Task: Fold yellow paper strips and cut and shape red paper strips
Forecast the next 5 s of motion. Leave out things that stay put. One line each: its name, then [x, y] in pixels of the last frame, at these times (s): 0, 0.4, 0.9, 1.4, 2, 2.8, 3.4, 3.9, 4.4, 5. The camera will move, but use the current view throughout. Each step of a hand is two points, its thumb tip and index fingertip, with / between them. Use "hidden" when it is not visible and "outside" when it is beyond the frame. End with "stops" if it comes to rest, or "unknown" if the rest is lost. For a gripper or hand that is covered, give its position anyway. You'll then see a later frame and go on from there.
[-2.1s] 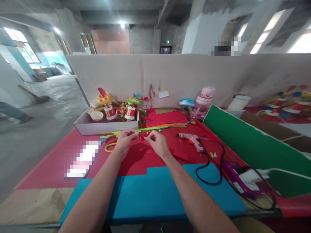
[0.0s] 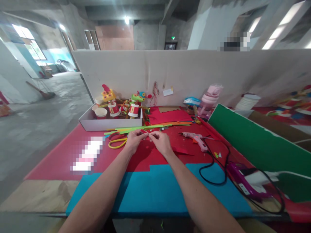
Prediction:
left hand: [149, 134]/[147, 136] [143, 130]/[141, 133] [144, 130]/[142, 133] [146, 130]/[143, 134] [143, 130]/[140, 133] [150, 134]/[146, 138] [146, 131]/[143, 135] [141, 128]/[137, 132] [137, 126]/[134, 130] [145, 130]/[142, 134]
right hand: [150, 135]/[148, 137] [148, 136]/[147, 134] [149, 135]/[147, 134] [150, 135]/[149, 136] [149, 137]/[148, 139] [149, 137]/[147, 139] [148, 137]/[148, 136] [149, 137]/[151, 136] [153, 137]/[156, 139] [149, 137]/[149, 136]

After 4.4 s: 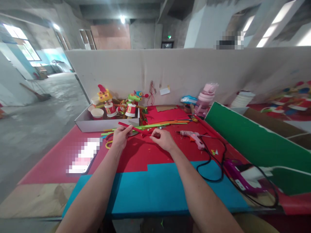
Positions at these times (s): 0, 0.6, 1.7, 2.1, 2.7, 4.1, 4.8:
left hand: [134, 126]/[130, 130] [142, 130]/[139, 134] [145, 133]/[143, 136] [137, 129]/[135, 132] [135, 129]/[134, 129] [147, 133]/[144, 138] [147, 134]/[144, 137]
right hand: [150, 137]/[153, 138] [146, 137]/[146, 135] [147, 136]/[147, 140] [148, 137]/[148, 140] [149, 134]/[148, 136] stops

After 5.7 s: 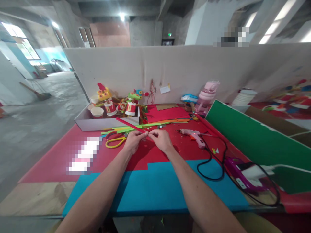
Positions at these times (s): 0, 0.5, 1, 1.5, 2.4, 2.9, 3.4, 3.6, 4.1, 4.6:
red paper strip: [144, 131] [143, 133] [144, 135] [146, 135] [152, 111] [149, 134] [149, 134] [147, 134] [144, 132] [147, 133]
left hand: [149, 133]/[145, 137] [135, 126]/[133, 130] [127, 123]/[125, 127] [121, 121]/[120, 124] [142, 128]/[142, 130] [150, 136]/[147, 139] [144, 130]/[145, 130] [144, 130]/[141, 136] [142, 126]/[141, 131] [134, 134]/[137, 123]
right hand: [148, 134]/[147, 136] [148, 136]/[147, 138] [149, 138]/[150, 140] [151, 137]/[152, 140] [158, 124]/[157, 118] [148, 129]/[146, 133] [150, 133]/[152, 138] [148, 135]/[151, 141] [146, 135]/[144, 129] [149, 136]/[148, 134]

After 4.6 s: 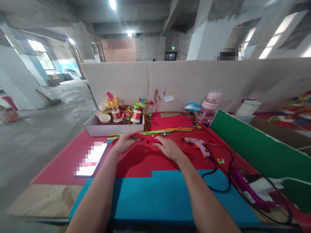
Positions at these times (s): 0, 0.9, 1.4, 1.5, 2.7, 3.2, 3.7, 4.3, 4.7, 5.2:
red paper strip: [152, 140] [152, 142] [152, 143] [152, 143] [153, 142] [153, 141] [153, 144] [174, 157] stops
left hand: [139, 141]/[142, 130] [139, 141]/[143, 140] [138, 141]/[142, 141] [139, 141]/[142, 141] [143, 140]/[146, 141] [143, 139]/[143, 139] [146, 140]/[146, 141] stops
right hand: [154, 144]/[152, 141] [155, 146]/[152, 143] [153, 145]/[152, 145] [153, 145]/[152, 145] [153, 143]/[153, 143] [155, 141]/[154, 142] [150, 144]/[149, 146] stops

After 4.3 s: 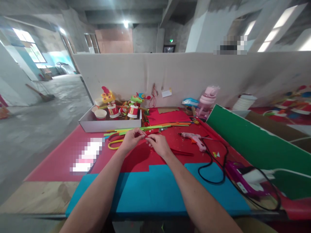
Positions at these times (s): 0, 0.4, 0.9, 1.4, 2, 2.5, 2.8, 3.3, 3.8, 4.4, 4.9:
red paper strip: [171, 151] [171, 152] [171, 150] [171, 149] [171, 150] [151, 139] [148, 139] [146, 137] stops
left hand: [146, 135]/[144, 137] [147, 136]/[145, 137] [145, 136]/[143, 137] [144, 135]/[145, 131] [146, 136]/[146, 137] [141, 131]/[141, 133] [133, 127]/[132, 130] [145, 132]/[143, 136] stops
right hand: [147, 138]/[145, 141] [148, 138]/[146, 141] [147, 137]/[147, 142] [147, 137]/[146, 141] [146, 137]/[145, 142] [146, 140]/[146, 137] [152, 138]/[154, 146] [147, 139]/[146, 139] stops

